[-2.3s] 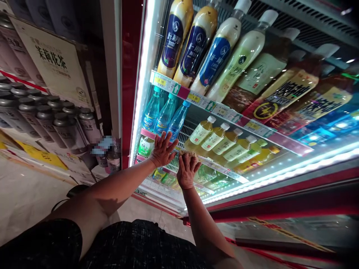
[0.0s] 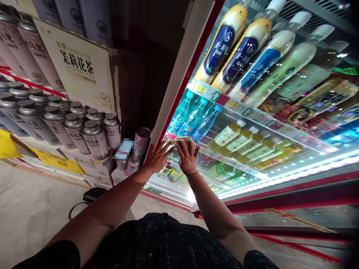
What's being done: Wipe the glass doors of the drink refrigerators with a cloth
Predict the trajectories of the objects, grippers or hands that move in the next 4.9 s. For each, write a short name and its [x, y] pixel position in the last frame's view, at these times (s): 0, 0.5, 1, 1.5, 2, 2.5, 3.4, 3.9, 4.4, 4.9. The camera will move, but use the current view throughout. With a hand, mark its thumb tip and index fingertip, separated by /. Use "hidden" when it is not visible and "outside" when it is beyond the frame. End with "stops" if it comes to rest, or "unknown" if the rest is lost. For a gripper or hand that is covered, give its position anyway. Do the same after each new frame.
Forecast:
small beige cleaning cloth: [185, 143] [177, 139] [169, 135] [170, 137] [171, 143] [178, 147] [189, 155] [200, 158] [208, 158] [220, 161]
left hand: [165, 158]/[174, 147] [159, 158]/[168, 147] [156, 162]/[164, 148] [152, 162]/[155, 148] [154, 158]/[155, 145] [162, 156]/[163, 142] [172, 155]/[164, 139] [178, 154]/[174, 139] [187, 158]/[188, 143] [186, 157]/[184, 143]
right hand: [182, 154]/[175, 144] [173, 148]/[168, 138] [165, 144]/[158, 134] [166, 146]/[158, 136] [167, 152]/[160, 143] [175, 155]/[169, 147] [187, 163]/[181, 156] [196, 165]/[191, 158] [205, 167]/[200, 158] [213, 169]/[211, 160]

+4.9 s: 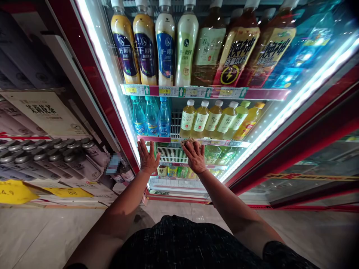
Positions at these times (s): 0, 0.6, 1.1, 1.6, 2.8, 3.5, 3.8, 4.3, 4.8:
small beige cleaning cloth: [191, 145] [201, 148] [214, 148] [207, 152] [219, 149] [231, 148] [241, 152] [260, 158] [240, 156]
left hand: [159, 153]/[152, 141] [161, 154]/[151, 141] [162, 154]/[151, 141] [162, 154]/[150, 140] [179, 157]/[175, 143] [182, 159]/[173, 144] stops
right hand: [189, 155]/[181, 147] [194, 158]/[192, 147] [205, 156]/[206, 145] [204, 162]/[199, 152] [214, 159]/[210, 149] [223, 158]/[223, 147] [235, 161]/[230, 151] [248, 163]/[256, 154] [233, 165]/[233, 155]

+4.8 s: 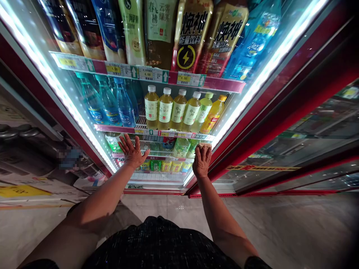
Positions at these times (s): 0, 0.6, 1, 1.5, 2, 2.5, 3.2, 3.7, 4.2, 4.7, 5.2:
small beige cleaning cloth: [204, 149] [199, 151] [199, 149] [180, 152] [173, 146] [164, 138] [147, 142] [131, 138] [119, 143] [112, 144] [99, 139]
left hand: [149, 150]/[136, 136] [149, 153]/[137, 137] [148, 155]/[137, 136] [148, 156]/[138, 137] [141, 158]/[142, 142] [126, 160]/[133, 147] [110, 163]/[117, 149] [104, 159]/[111, 148] [102, 160]/[107, 148] [94, 159]/[99, 147] [89, 159]/[95, 147]
right hand: [197, 158]/[198, 147] [187, 157]/[193, 149] [194, 158]/[189, 149] [178, 162]/[171, 155] [172, 157]/[164, 150] [164, 151]/[154, 145] [146, 152]/[137, 147] [133, 151]/[122, 145] [123, 153]/[111, 149] [113, 154]/[101, 149] [101, 151]/[88, 145]

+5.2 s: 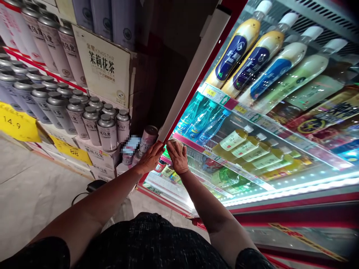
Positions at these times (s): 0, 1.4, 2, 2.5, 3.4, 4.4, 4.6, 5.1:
small beige cleaning cloth: [174, 146] [166, 152] [176, 156] [185, 163] [200, 170] [224, 177] [220, 184] [229, 188]
left hand: [157, 158]/[165, 150] [155, 161]/[160, 151] [159, 164]/[165, 150] [165, 166]/[171, 151] [174, 169]/[183, 155] [180, 174]/[188, 158] [181, 174]/[187, 158] [188, 180]/[197, 166]
right hand: [171, 156]/[165, 147] [165, 160]/[158, 153] [173, 165]/[167, 157] [184, 171]/[177, 164] [198, 178]/[192, 172] [219, 186]/[214, 179] [218, 191]/[211, 184] [225, 195]/[219, 186]

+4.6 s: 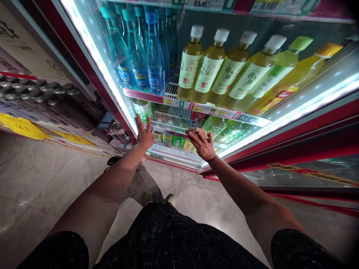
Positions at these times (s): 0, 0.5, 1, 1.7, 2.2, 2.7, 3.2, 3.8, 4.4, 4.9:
small beige cleaning cloth: [197, 134] [210, 136] [220, 136] [235, 144] [250, 147] [251, 151] [243, 148] [227, 146] [213, 142] [204, 139]
left hand: [152, 134]/[148, 115] [160, 138]/[163, 121] [162, 137]/[168, 123] [162, 137]/[166, 120] [164, 138]/[165, 120] [165, 139]/[165, 119] [165, 140]/[164, 121] [164, 140]/[164, 122] [163, 139]/[165, 123] [160, 141]/[166, 127]
right hand: [196, 143]/[186, 137] [207, 145]/[198, 137] [210, 145]/[208, 136] [223, 144]/[237, 136] [237, 145]/[255, 141] [243, 146]/[254, 138] [231, 145]/[249, 144] [212, 148]/[224, 140] [200, 147]/[201, 140] [195, 146]/[192, 139]

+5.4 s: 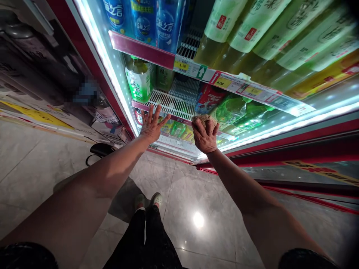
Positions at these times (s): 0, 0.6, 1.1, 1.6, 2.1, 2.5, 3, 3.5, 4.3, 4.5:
small beige cleaning cloth: [204, 123] [191, 121] [186, 111] [178, 107] [168, 97] [164, 94] [154, 96] [142, 98] [118, 90] [117, 88]
left hand: [157, 129]/[169, 113] [148, 128]/[157, 112] [140, 120]/[148, 104] [136, 120]/[143, 102] unknown
right hand: [194, 133]/[190, 124] [185, 132]/[178, 124] [179, 124]/[170, 114] [172, 121]/[163, 111] [163, 115]/[153, 103] [159, 113]/[149, 100] [152, 113]/[142, 100] [142, 114]/[130, 101] [120, 105]/[104, 93] [119, 103]/[103, 92]

